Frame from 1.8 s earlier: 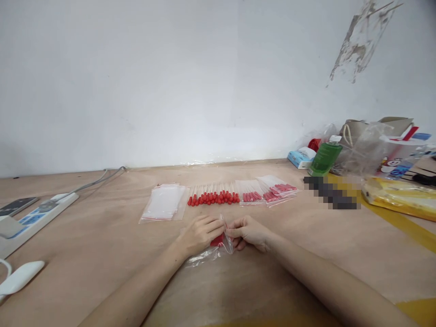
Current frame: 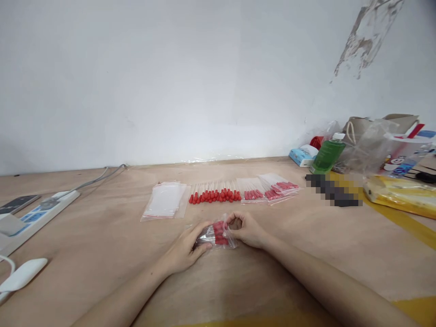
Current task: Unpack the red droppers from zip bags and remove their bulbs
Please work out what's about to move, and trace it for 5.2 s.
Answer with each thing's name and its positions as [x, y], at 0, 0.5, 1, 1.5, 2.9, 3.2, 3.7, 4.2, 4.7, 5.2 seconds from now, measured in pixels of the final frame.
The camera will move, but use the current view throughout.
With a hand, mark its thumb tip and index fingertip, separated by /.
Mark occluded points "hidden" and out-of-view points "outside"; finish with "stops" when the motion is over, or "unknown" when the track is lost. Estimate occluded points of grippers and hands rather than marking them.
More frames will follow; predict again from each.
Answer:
red-bulb droppers: [219, 227] [230, 220] [256, 200] [244, 187] hidden hidden hidden hidden hidden hidden
red-bulb droppers: hidden hidden hidden hidden [224, 228] [224, 227] [230, 220] [252, 179] [220, 190] [236, 191]
left hand: [209, 244]/[214, 223] [209, 243]/[214, 223] [208, 244]/[215, 226] [208, 245]/[215, 227] [209, 234]/[214, 220] stops
right hand: [224, 235]/[226, 227] [238, 217]/[241, 213] [262, 196]/[264, 194] [242, 191]/[241, 189] [230, 231]/[229, 228] [229, 229]/[225, 227] [234, 214]/[233, 218] [260, 174]/[260, 175] [217, 190]/[214, 190] [233, 193]/[231, 187]

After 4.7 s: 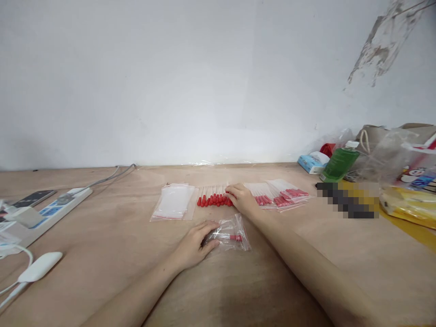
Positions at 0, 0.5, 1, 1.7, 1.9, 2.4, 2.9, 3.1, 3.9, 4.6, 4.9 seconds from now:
clear zip bag: [228, 235] [229, 236] [227, 235] [229, 238] [228, 238] [228, 238] [227, 238] [224, 231] [218, 229] [173, 202] [172, 203]
clear zip bag: [261, 194] [261, 194] [261, 194] [261, 194] [261, 194] [261, 194] [261, 194] [261, 194] [262, 196] [246, 211] [230, 229]
red-bulb droppers: [229, 193] [245, 195] [247, 196] hidden hidden hidden hidden hidden hidden hidden hidden
red-bulb droppers: [232, 237] [232, 237] [233, 237] [255, 188] [246, 192] [245, 194] [252, 196] hidden hidden hidden hidden
left hand: [218, 241]/[223, 225] [217, 241]/[223, 226] [218, 242]/[221, 222] [219, 244]/[222, 224] [219, 245]/[222, 226] [219, 245]/[222, 226] [218, 241]/[222, 229] [209, 225]/[212, 224] [204, 232]/[201, 229] [161, 205]/[152, 211] [171, 204]/[161, 205]
right hand: [226, 193]/[223, 193] [242, 197]/[241, 190] [240, 244]/[238, 242] [255, 188]/[256, 188] [243, 194]/[245, 195] [239, 193]/[239, 194] [258, 192]/[257, 193] [263, 204]/[264, 200] [269, 202]/[275, 207] [264, 209]/[266, 214] [240, 232]/[248, 234]

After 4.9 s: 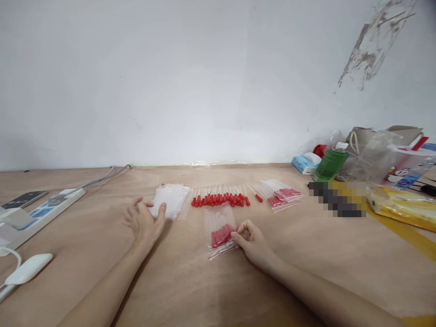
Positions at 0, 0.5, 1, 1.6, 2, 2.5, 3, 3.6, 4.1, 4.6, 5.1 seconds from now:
clear zip bag: [221, 228] [215, 244] [210, 234] [211, 239] [212, 238] [212, 240] [213, 238] [215, 238] [217, 234] stops
left hand: [165, 204]/[155, 206] [216, 267]/[225, 234] [217, 243]/[214, 226] [224, 229]/[229, 227] [221, 224]/[225, 226] [223, 226]/[223, 227] [222, 227]/[224, 230] [215, 231]/[221, 220] [214, 245]/[218, 219] stops
right hand: [232, 232]/[240, 234] [229, 238]/[233, 223] [224, 240]/[230, 221] [219, 236]/[226, 218] [221, 227]/[224, 227] [220, 222]/[224, 227] [224, 224]/[229, 230] [227, 228]/[221, 228] [225, 233]/[223, 229] [221, 234]/[226, 230] [227, 229]/[230, 225]

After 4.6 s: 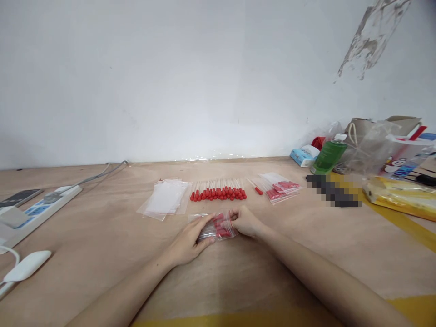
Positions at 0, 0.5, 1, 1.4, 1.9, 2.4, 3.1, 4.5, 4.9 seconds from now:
red-bulb droppers: [221, 223] [220, 221] [265, 191] [252, 188] [246, 192] stops
bunch of red-bulb droppers: hidden hidden [219, 232] [219, 232] [219, 232] [219, 232] [217, 229] [221, 222] [224, 223]
left hand: [212, 238]/[215, 214] [212, 238]/[215, 214] [212, 239]/[218, 219] [212, 239]/[218, 220] [205, 227]/[210, 217] [208, 230]/[215, 217] [206, 226]/[213, 218] [208, 229]/[213, 217] [209, 230]/[214, 216]
right hand: [219, 227]/[224, 224] [225, 223]/[228, 218] [271, 187]/[270, 185] [253, 191]/[249, 188] [240, 205]/[242, 208] [226, 219]/[226, 220] [229, 236]/[223, 226] [225, 224]/[227, 224] [229, 235]/[225, 227]

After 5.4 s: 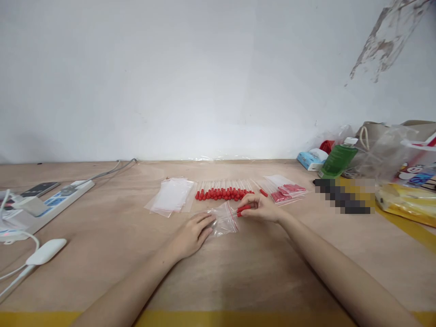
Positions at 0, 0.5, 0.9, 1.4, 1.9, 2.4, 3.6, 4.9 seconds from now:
clear zip bag: [220, 221] [213, 222] [212, 226] [207, 234] [208, 241] [174, 202] [161, 205] [161, 205]
clear zip bag of red droppers: hidden hidden [287, 186] [287, 186] [287, 186] hidden [223, 227] [215, 239]
bunch of red-bulb droppers: [238, 211] [272, 179] [255, 190] stops
left hand: [212, 229]/[218, 219] [216, 231]/[224, 223] [217, 228]/[221, 216] [201, 221]/[197, 214] [202, 224]/[195, 217] [168, 198]/[164, 194] [216, 236]/[223, 217] [228, 224]/[229, 226]
right hand: [242, 215]/[239, 210] [272, 177]/[271, 177] [250, 195]/[249, 189] [253, 197]/[258, 195] [262, 187]/[265, 188] unknown

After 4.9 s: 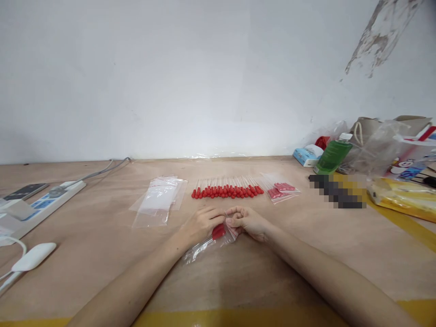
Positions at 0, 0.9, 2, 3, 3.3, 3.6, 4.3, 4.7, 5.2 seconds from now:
clear zip bag of red droppers: [211, 239] [208, 246] [211, 242] [205, 238] [205, 239] [206, 237] [212, 231] [214, 232] [216, 231]
red-bulb droppers: hidden hidden [216, 225] [273, 176] [274, 180] [262, 180] [262, 187] stops
left hand: [224, 223]/[226, 224] [218, 219]/[222, 222] [211, 241]/[212, 215] [202, 234]/[204, 219] [202, 234]/[204, 219] [203, 232]/[205, 219] [211, 245]/[216, 219] [215, 245]/[218, 220] [213, 241]/[216, 220]
right hand: [225, 223]/[228, 216] [224, 223]/[226, 218] [224, 222]/[224, 219] [278, 170]/[280, 167] [280, 171]/[285, 170] [264, 181]/[267, 178] [229, 226]/[226, 222] [226, 234]/[224, 224] [229, 228]/[227, 228]

